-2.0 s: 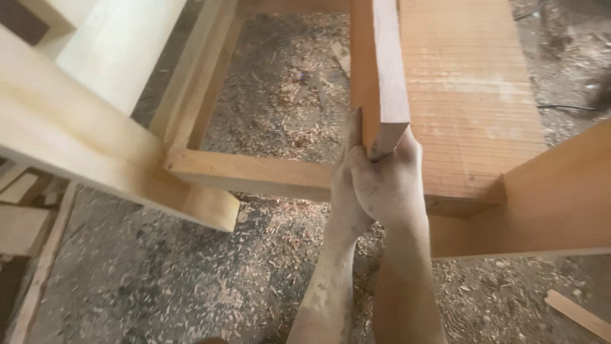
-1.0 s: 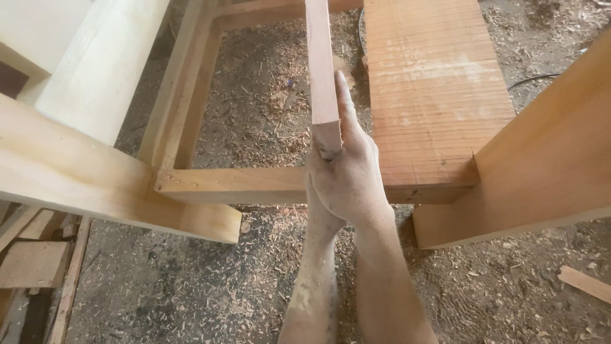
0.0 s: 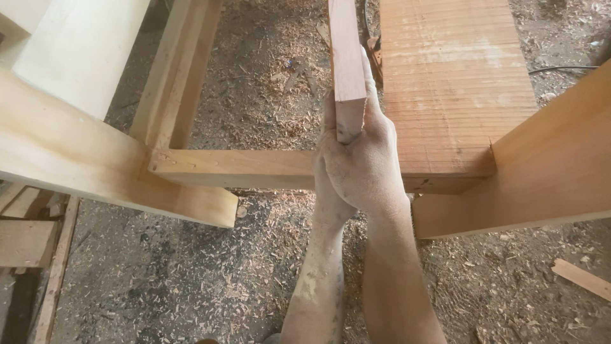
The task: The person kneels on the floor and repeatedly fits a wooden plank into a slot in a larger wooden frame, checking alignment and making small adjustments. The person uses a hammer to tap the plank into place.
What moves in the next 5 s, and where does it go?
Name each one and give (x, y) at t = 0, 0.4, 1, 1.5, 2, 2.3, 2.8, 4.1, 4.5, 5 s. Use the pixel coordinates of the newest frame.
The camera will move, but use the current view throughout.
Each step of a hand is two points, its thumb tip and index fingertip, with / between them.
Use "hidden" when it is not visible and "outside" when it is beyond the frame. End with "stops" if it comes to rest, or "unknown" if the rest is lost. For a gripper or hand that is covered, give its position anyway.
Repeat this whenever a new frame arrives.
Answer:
orange wooden plank with a crack: (346, 53) (349, 51) (351, 52) (365, 63) (359, 64) (337, 64) (314, 75) (315, 119) (314, 124) (314, 129)
left hand: (371, 142)/(330, 99) (373, 145)/(333, 99) (380, 145)/(338, 93) (351, 139)/(335, 89) (326, 147)/(334, 92) (297, 141)/(316, 90) (285, 137)/(305, 99) (279, 129)/(260, 116) (287, 125)/(262, 106) (284, 126)/(249, 105)
right hand: (336, 128)/(364, 62) (338, 128)/(352, 73) (337, 120)/(346, 81) (346, 136)/(362, 100) (336, 137)/(352, 108) (318, 134)/(335, 114) (310, 139)/(300, 130) (373, 190)/(423, 185) (380, 182)/(419, 186) (383, 180)/(421, 184)

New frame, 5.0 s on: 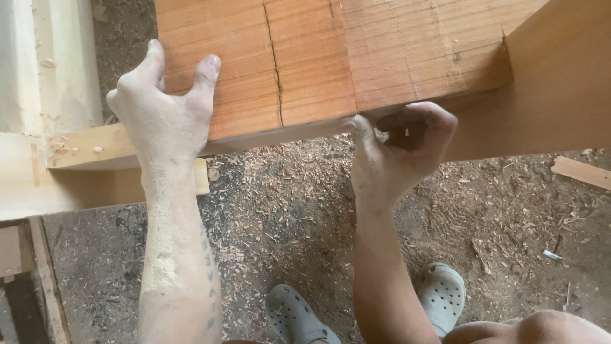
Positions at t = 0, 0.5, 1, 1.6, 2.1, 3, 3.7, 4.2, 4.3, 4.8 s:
orange wooden plank with a crack: (256, 57) (254, 50) outside outside outside outside outside outside outside outside
left hand: (211, 62)/(153, 40) (216, 54)/(161, 29) (219, 59)/(153, 30) (221, 60)/(161, 30) (221, 60)/(160, 31) (219, 64)/(161, 35) (222, 58)/(157, 29) (221, 58)/(156, 27) (220, 64)/(164, 34) (240, 68)/(185, 52)
right hand: (358, 112)/(408, 108) (352, 110)/(405, 110) (360, 119)/(401, 104) (375, 130)/(398, 122) (364, 131)/(384, 130) (352, 119)/(369, 116) (339, 128)/(353, 114) (337, 136)/(352, 126) (337, 139)/(352, 131) (323, 146)/(337, 139)

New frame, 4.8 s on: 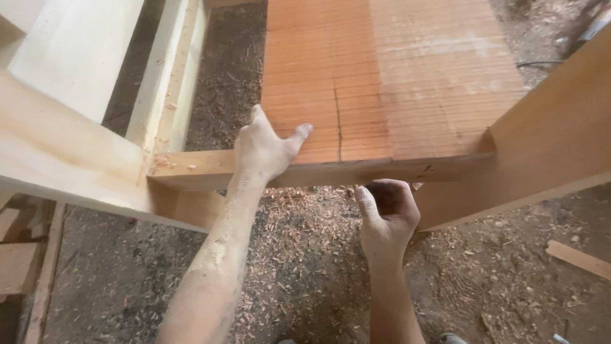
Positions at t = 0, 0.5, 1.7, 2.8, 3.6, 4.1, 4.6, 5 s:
orange wooden plank with a crack: (323, 72) (325, 78) (324, 81) (325, 91) stops
left hand: (307, 129)/(265, 115) (311, 126)/(266, 114) (337, 129)/(313, 96) (336, 130)/(316, 97) stops
right hand: (361, 190)/(372, 186) (395, 166)/(400, 174) (375, 165)/(396, 144) (373, 167)/(397, 146) stops

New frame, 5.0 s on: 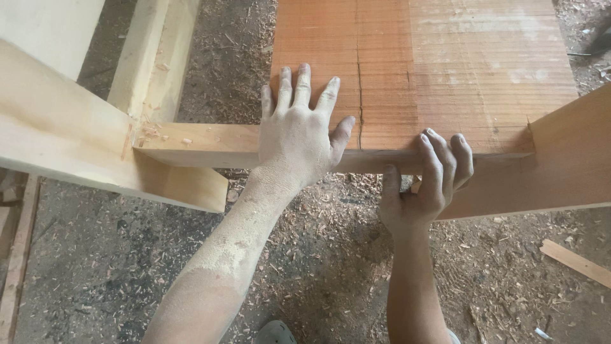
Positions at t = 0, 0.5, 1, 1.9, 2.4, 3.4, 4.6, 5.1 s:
orange wooden plank with a crack: (346, 65) (343, 68) (343, 70) (343, 11) (336, 30) outside outside (365, 17)
left hand: (350, 116)/(333, 76) (282, 94)/(248, 68) (271, 104)/(262, 130) (255, 107)/(251, 117) (281, 60)/(282, 76) (305, 70)/(278, 56) (397, 111)/(362, 74) (381, 117)/(352, 75)
right hand: (391, 162)/(420, 139) (391, 164)/(420, 140) (389, 169)/(421, 140) (491, 215)/(512, 205) (388, 157)/(364, 161) (351, 109)/(386, 93) (379, 63)/outside (364, 103)/(392, 52)

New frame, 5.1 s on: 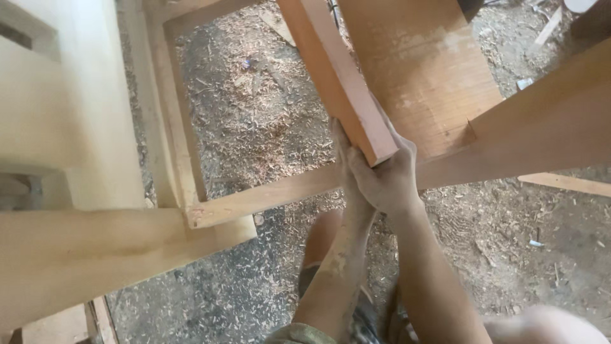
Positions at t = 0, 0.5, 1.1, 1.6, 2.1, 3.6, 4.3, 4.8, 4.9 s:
orange wooden plank with a crack: (334, 76) (323, 70) (334, 66) (341, 77) hidden (339, 74) (341, 89) (343, 99) (335, 68)
left hand: (370, 147)/(339, 120) (354, 138)/(337, 118) (356, 127)/(326, 109) (361, 130)/(327, 110) (365, 139)/(329, 116) (373, 139)/(328, 116) (372, 138)/(340, 123) (370, 139)/(337, 117) (372, 136)/(329, 111)
right hand: (358, 149)/(365, 110) (350, 153)/(361, 96) (347, 135)/(348, 118) (349, 138)/(352, 114) (337, 147)/(338, 132) (343, 133)/(347, 114) (340, 141)/(341, 120) (345, 135)/(351, 102) (345, 136)/(352, 97)

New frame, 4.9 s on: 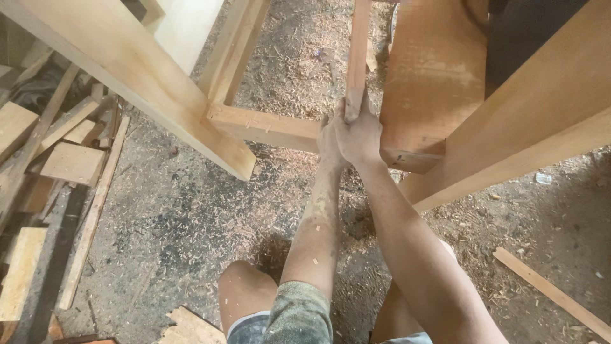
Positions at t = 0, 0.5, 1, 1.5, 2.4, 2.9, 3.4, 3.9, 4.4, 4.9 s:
orange wooden plank with a crack: (358, 53) (354, 44) (355, 33) (328, 15) (326, 61) (333, 71) (320, 72) (326, 75) (325, 87) (323, 88)
left hand: (364, 123)/(341, 87) (358, 118)/(345, 99) (366, 133)/(350, 103) (308, 120)/(305, 78) (304, 134)/(308, 90) (297, 140)/(307, 97) (295, 104)/(278, 70) (301, 100)/(286, 65) (300, 101)/(286, 65) (306, 96)/(290, 63)
right hand: (341, 106)/(361, 82) (335, 113)/(362, 77) (332, 108)/(339, 98) (319, 93)/(321, 85) (324, 135)/(320, 126) (310, 141)/(321, 120) (331, 173)/(353, 179) (349, 158)/(370, 170) (354, 152)/(380, 162) (355, 150)/(374, 162)

